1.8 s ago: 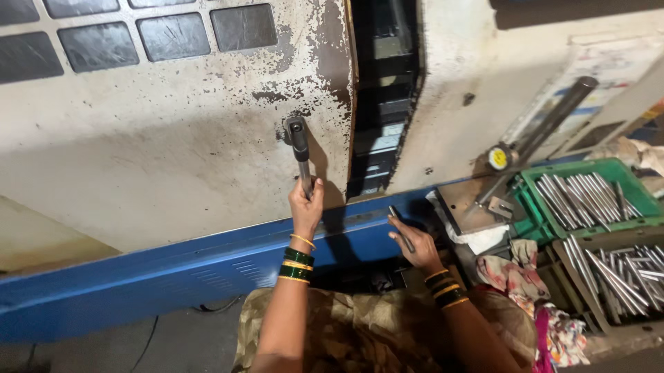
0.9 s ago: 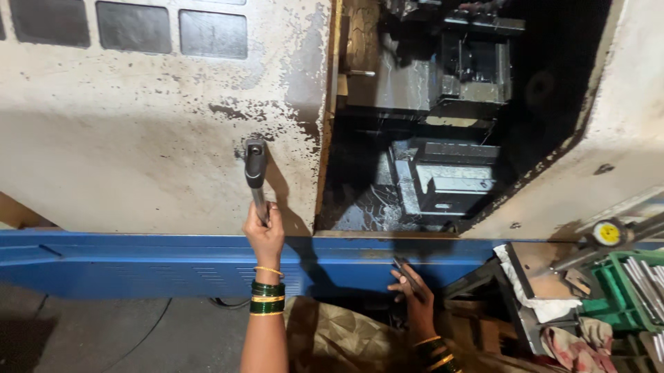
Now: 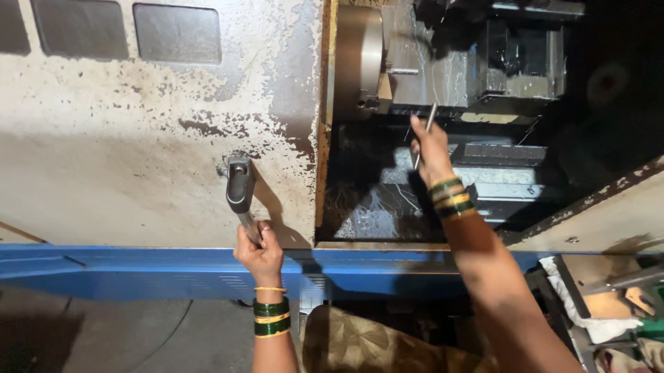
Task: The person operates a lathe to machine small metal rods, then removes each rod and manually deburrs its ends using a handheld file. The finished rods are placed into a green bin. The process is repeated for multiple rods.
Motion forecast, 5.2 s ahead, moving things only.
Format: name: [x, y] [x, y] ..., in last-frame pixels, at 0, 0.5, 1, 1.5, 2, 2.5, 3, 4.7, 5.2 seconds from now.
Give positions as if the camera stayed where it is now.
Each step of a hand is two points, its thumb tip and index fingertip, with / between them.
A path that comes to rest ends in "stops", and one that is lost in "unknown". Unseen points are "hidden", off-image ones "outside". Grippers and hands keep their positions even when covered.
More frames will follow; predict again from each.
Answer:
white sliding lathe door with handle: [145, 130] [154, 121] [159, 121] [157, 122] [154, 120] [152, 122] [150, 117] [299, 170] [312, 167]
small steel rod: [424, 135] [426, 80] [442, 99] [420, 77] [390, 73] [390, 76] [388, 78] hidden hidden
small steel rod: [402, 72] [402, 65] [448, 92] [436, 104] [406, 106] [405, 114] [402, 110] outside hidden
left hand: [264, 222]/[263, 228] [263, 223]/[263, 224] [260, 222]/[261, 222] [261, 224]/[261, 225] [257, 223]/[256, 225] [252, 223]/[252, 226] [249, 221]/[250, 224] [448, 269]/[439, 272] [462, 269]/[450, 273]
right hand: [415, 118]/[413, 126] [419, 57]/[419, 73] [442, 68]/[437, 92] [442, 66]/[428, 84] [400, 70]/[404, 88] [389, 110]/[409, 75] [386, 113]/[407, 79] outside unknown

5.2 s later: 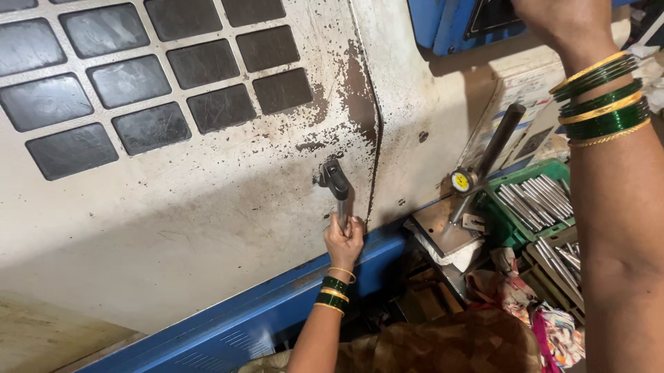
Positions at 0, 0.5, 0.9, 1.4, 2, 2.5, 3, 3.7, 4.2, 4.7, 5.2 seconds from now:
white sliding lathe door with handle: [202, 171] [225, 175] [279, 175] [299, 168] stops
small steel rod: hidden hidden hidden [418, 255] [420, 262] [414, 260] [405, 256] [433, 276] [408, 236] [420, 236] [375, 264]
red-stained beige rag: [503, 282] [503, 282] [503, 282] [503, 282] [481, 265] [483, 258] [462, 249] [443, 239] [393, 252] [414, 253] [387, 281]
left hand: [354, 216]/[348, 224] [349, 218]/[342, 222] [374, 248]/[347, 231] [418, 280]/[424, 283] [422, 286]/[429, 287] [417, 283]/[423, 285] [408, 279]/[413, 279] [428, 294]/[432, 296] [401, 267]/[399, 259] [413, 277]/[415, 267] [366, 253]/[381, 257]

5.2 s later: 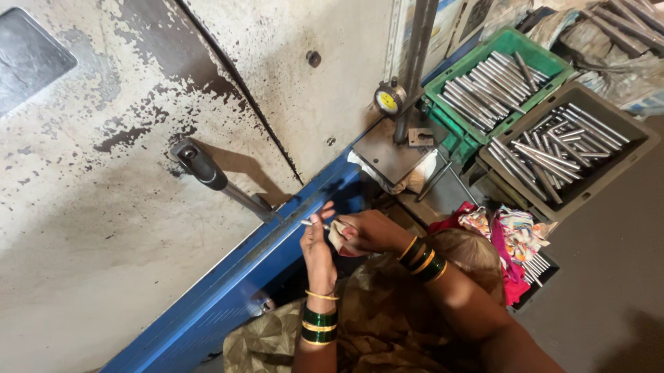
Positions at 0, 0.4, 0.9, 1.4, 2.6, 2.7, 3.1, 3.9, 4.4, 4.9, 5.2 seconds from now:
small steel rod: [326, 226] [309, 226] [352, 223] [393, 169] [400, 150] [400, 149] [398, 143] [399, 136] stops
red-stained beige rag: [345, 236] [371, 216] [444, 191] [466, 187] stops
left hand: [313, 217]/[332, 215] [287, 223]/[302, 209] [344, 214]/[345, 197] [398, 164]/[392, 145] [403, 149]/[404, 143] [402, 148]/[404, 143] [400, 143]/[401, 137] [398, 137]/[402, 134] [397, 132]/[401, 130] stops
right hand: [343, 234]/[343, 229] [369, 210]/[374, 217] [434, 171]/[447, 148] [390, 181]/[389, 168] [393, 163]/[394, 159] [392, 162]/[394, 158] [391, 152]/[394, 155] [391, 146]/[394, 148] stops

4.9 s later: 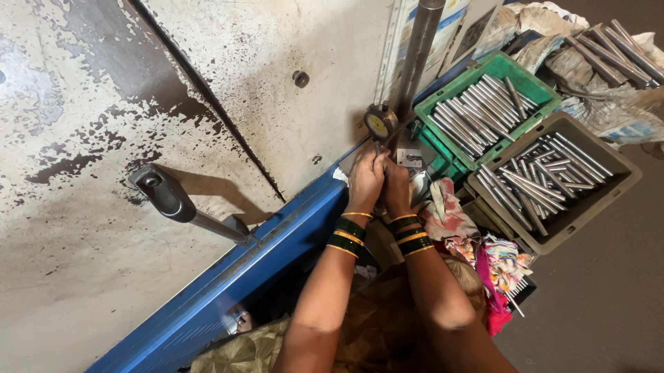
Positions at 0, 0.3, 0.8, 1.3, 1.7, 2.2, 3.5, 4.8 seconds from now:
small steel rod: [384, 156] [384, 157] [385, 156] [386, 156] [385, 156] [389, 158] [460, 156] [318, 239]
small slotted metal gauge: [410, 159] [410, 159] [410, 159] [410, 159] [410, 159] [410, 159] [366, 206] [315, 239]
left hand: [383, 153]/[385, 150] [383, 153]/[385, 149] [385, 153]/[385, 147] [385, 151]/[385, 147] [384, 152]/[384, 147] [392, 159]/[389, 154] [361, 202]/[370, 209] [298, 223]/[312, 231]
right hand: [376, 164]/[377, 166] [376, 164]/[378, 166] [377, 163]/[379, 166] [378, 163]/[379, 168] [378, 163]/[380, 168] [384, 168]/[387, 169] [458, 150]/[441, 151] [328, 237]/[326, 233]

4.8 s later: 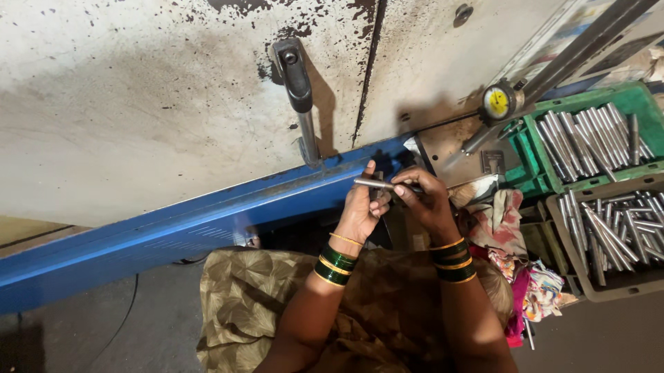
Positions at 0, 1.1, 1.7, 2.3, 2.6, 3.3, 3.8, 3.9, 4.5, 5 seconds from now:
small steel rod: [386, 185] [382, 191] [390, 196] [392, 199] [399, 186] [384, 184] stops
left hand: [369, 165]/[378, 179] [375, 165]/[379, 183] [385, 168]/[389, 185] [384, 170]/[379, 187] [373, 167]/[375, 184] [366, 165]/[371, 179] stops
right hand: [397, 188]/[397, 183] [386, 198]/[389, 192] [379, 210]/[396, 202] [382, 211]/[383, 200] [393, 194]/[398, 194] [392, 193]/[387, 181] stops

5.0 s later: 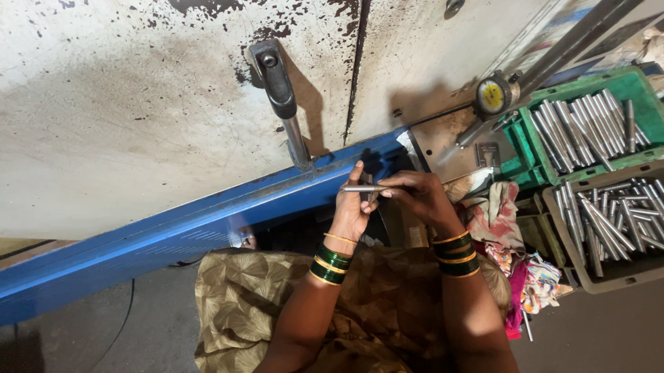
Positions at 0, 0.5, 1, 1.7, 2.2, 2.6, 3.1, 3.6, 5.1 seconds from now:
small steel rod: [376, 189] [375, 189] [375, 192] [385, 199] [403, 185] [491, 167] [584, 174] [569, 164] [467, 171]
small slotted metal gauge: [368, 190] [369, 190] [370, 192] [377, 190] [409, 188] [437, 186] [494, 143] [492, 172] [493, 162]
small slotted metal gauge: hidden hidden hidden hidden [386, 187] [462, 167] [545, 157] [528, 154] [393, 189]
left hand: [359, 163]/[363, 180] [361, 165]/[368, 183] [363, 166]/[365, 187] [370, 167]/[372, 184] [371, 168]/[387, 179] [429, 174]/[440, 181] [489, 175]/[502, 151] [474, 181]/[484, 167] [388, 193]/[381, 183]
right hand: [386, 193]/[383, 184] [387, 193]/[383, 187] [385, 194]/[382, 193] [377, 212]/[385, 202] [392, 192]/[395, 185] [475, 172]/[482, 174] [563, 157]/[559, 166] [549, 149]/[543, 161] [460, 178]/[456, 180]

